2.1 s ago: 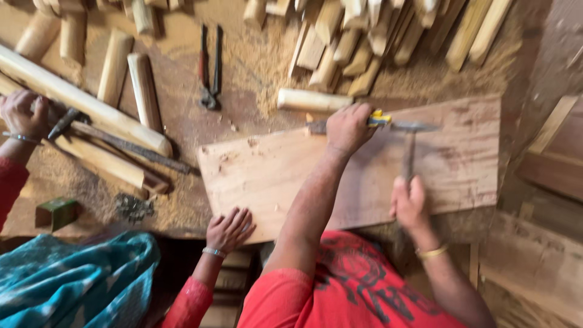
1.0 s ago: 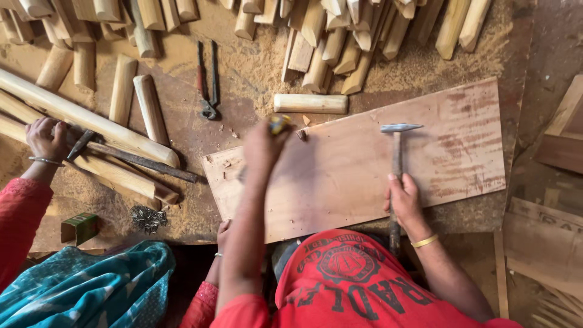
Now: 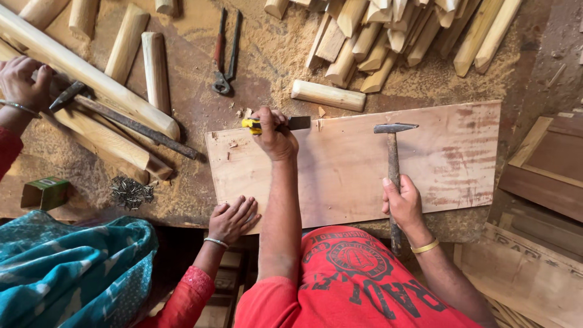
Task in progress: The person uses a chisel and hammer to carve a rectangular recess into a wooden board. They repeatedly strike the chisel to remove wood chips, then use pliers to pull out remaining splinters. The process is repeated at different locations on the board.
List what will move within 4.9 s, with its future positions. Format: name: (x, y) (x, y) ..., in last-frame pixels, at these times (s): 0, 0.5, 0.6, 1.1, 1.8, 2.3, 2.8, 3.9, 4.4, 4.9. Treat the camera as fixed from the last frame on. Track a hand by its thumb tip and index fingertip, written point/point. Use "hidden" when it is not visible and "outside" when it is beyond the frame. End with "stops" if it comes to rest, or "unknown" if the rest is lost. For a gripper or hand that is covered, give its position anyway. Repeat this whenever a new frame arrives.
chisel with yellow and dark handle: (276, 125) (279, 125) (282, 124) (282, 123) (281, 127) (286, 122) (284, 124) (284, 122) (288, 130) (289, 129)
cross-peen hammer with wooden handle: (394, 178) (383, 174) (379, 168) (355, 137) (329, 140) (274, 159) (332, 140) (371, 138) (429, 154) (416, 148)
left hand: (262, 108)/(264, 112) (270, 109)/(272, 115) (279, 108)/(281, 113) (294, 102)/(294, 108) (294, 103)/(291, 105) (296, 100)/(294, 103) (296, 104)/(294, 106) (271, 102)/(282, 108) (280, 118)/(283, 120) (282, 115)/(284, 118)
right hand: (386, 181)/(387, 186) (375, 175)/(378, 177) (371, 170)/(377, 168) (350, 152)/(328, 124) (311, 150)/(275, 129) (287, 160)/(253, 138) (314, 151)/(276, 130) (365, 154)/(360, 118) (417, 162)/(432, 133) (400, 156)/(409, 126)

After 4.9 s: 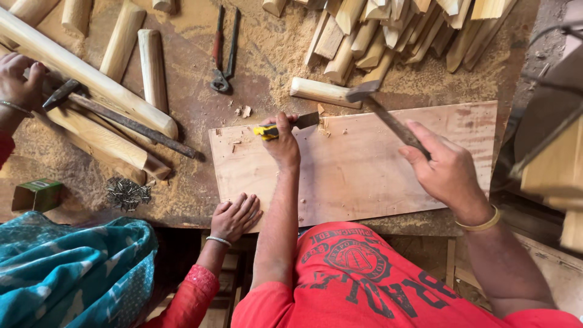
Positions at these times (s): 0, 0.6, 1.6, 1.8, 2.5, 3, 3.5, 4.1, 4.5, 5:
chisel with yellow and dark handle: (288, 126) (288, 125) (277, 129) (284, 122) (297, 147) (347, 173) (373, 153) (366, 133) (363, 133) (361, 132)
cross-peen hammer with wooden handle: (414, 141) (345, 136) (344, 127) (331, 123) (429, 145) (405, 175) (408, 186) (422, 180) (438, 180) (439, 184)
left hand: (281, 112)/(282, 116) (296, 108)/(291, 111) (294, 108)/(289, 110) (290, 103)/(288, 106) (304, 141)/(299, 139) (359, 196)/(353, 184) (398, 174)/(398, 149) (391, 143)/(384, 130) (386, 142)/(377, 131) (382, 137)/(373, 126)
right hand: (399, 150)/(408, 119) (332, 140)/(296, 133) (328, 132)/(295, 114) (328, 136)/(315, 102) (415, 155)/(420, 134) (399, 180)/(402, 165) (399, 183)/(397, 175) (414, 183)/(412, 179) (434, 184)/(434, 189) (426, 184)/(424, 189)

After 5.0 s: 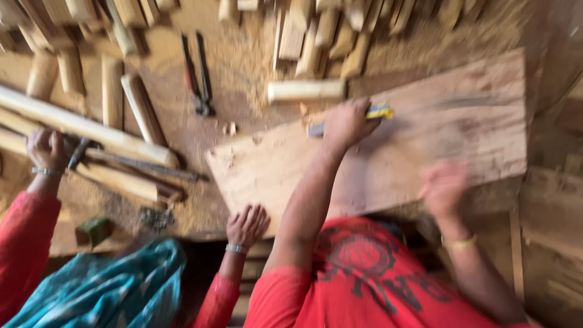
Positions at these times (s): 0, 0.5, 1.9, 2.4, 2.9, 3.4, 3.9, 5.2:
chisel with yellow and dark handle: (351, 120) (348, 124) (341, 173) stops
cross-peen hammer with wooden handle: (448, 164) (458, 164) (400, 185) stops
pincer pliers with one red handle: (198, 77) (198, 77) (198, 77) (210, 84) (356, 130) (312, 121) (303, 122) (305, 126)
left hand: (380, 118)/(369, 107) (377, 121)/(366, 113) (242, 100)/(226, 95) (221, 118)/(219, 105) (301, 162)/(290, 154) (265, 154)/(261, 151) stops
right hand: (435, 164)/(434, 169) (445, 167)/(443, 170) (403, 170)/(408, 167) (374, 149)/(381, 134) (356, 105)/(346, 101) (317, 123)/(310, 94) (308, 120)/(304, 99) (322, 127)/(309, 104)

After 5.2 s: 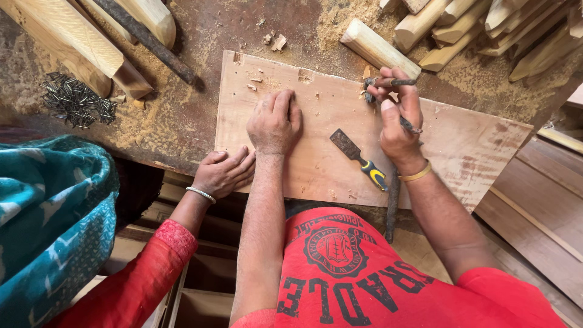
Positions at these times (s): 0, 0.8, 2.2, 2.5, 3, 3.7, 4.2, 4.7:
chisel with yellow and dark handle: (360, 160) (360, 160) (314, 60) (312, 60) (293, 64) (297, 68) (293, 66) (295, 63)
cross-peen hammer with wooden handle: (394, 191) (394, 191) (399, 183) (388, 183) (388, 173) (392, 157) (430, 159) (382, 139)
pincer pliers with one red handle: (388, 96) (386, 52) outside stops
left hand: (292, 101)/(290, 92) (294, 102)/(292, 92) (342, 58)/(351, 45) (353, 62)/(348, 37) (339, 49)/(326, 46) (341, 58)/(329, 54) (335, 51)/(324, 47) (328, 49)/(330, 36)
right hand: (385, 105)/(390, 73) (388, 31)/(380, 29) (391, 175)/(394, 174) (383, 175)/(386, 167) (381, 167)/(386, 158) (386, 157)/(398, 145) (417, 150)/(419, 144) (373, 133)/(377, 125)

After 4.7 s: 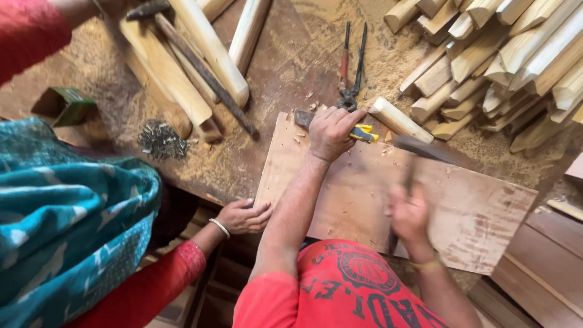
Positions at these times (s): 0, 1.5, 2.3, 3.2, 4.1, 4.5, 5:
chisel with yellow and dark handle: (336, 128) (240, 99) (247, 108) (253, 110) (256, 104) (246, 105) (249, 109)
cross-peen hammer with wooden handle: (404, 191) (398, 190) (392, 188) (348, 139) (239, 93) (317, 113) (368, 130)
left hand: (360, 119)/(363, 110) (232, 82)/(232, 79) (244, 87)/(248, 89) (263, 87)/(263, 88) (268, 83)/(255, 77) (238, 81)/(238, 83) (248, 85)/(249, 85)
right hand: (394, 187)/(397, 181) (394, 183)/(396, 186) (383, 183)/(386, 186) (342, 149)/(341, 125) (264, 97)/(228, 57) (314, 116)/(303, 74) (362, 136)/(363, 105)

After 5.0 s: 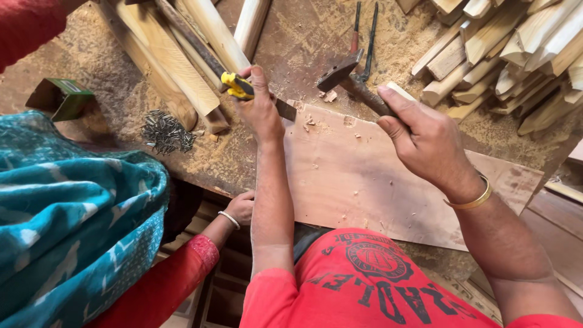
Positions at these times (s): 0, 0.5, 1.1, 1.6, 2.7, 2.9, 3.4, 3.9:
chisel with yellow and dark handle: (259, 97) (267, 70) (276, 58) (268, 60) (375, 126) (361, 119) (350, 116) (350, 110)
cross-peen hammer with wooden handle: (392, 114) (395, 91) (403, 44) (421, 55) (462, 140) (453, 161) (445, 164) (431, 157)
left hand: (256, 72)/(255, 72) (282, 58)/(276, 63) (292, 47)/(282, 46) (282, 51)/(274, 50) (407, 126)/(405, 101) (397, 119)/(393, 103) (379, 121)/(377, 107) (378, 110)/(379, 96)
right hand: (379, 121)/(380, 89) (369, 99)/(371, 56) (345, 37)/(326, 13) (359, 56)/(356, 52) (457, 126)/(455, 110) (450, 147)/(450, 132) (442, 156)/(445, 139) (429, 152)/(428, 135)

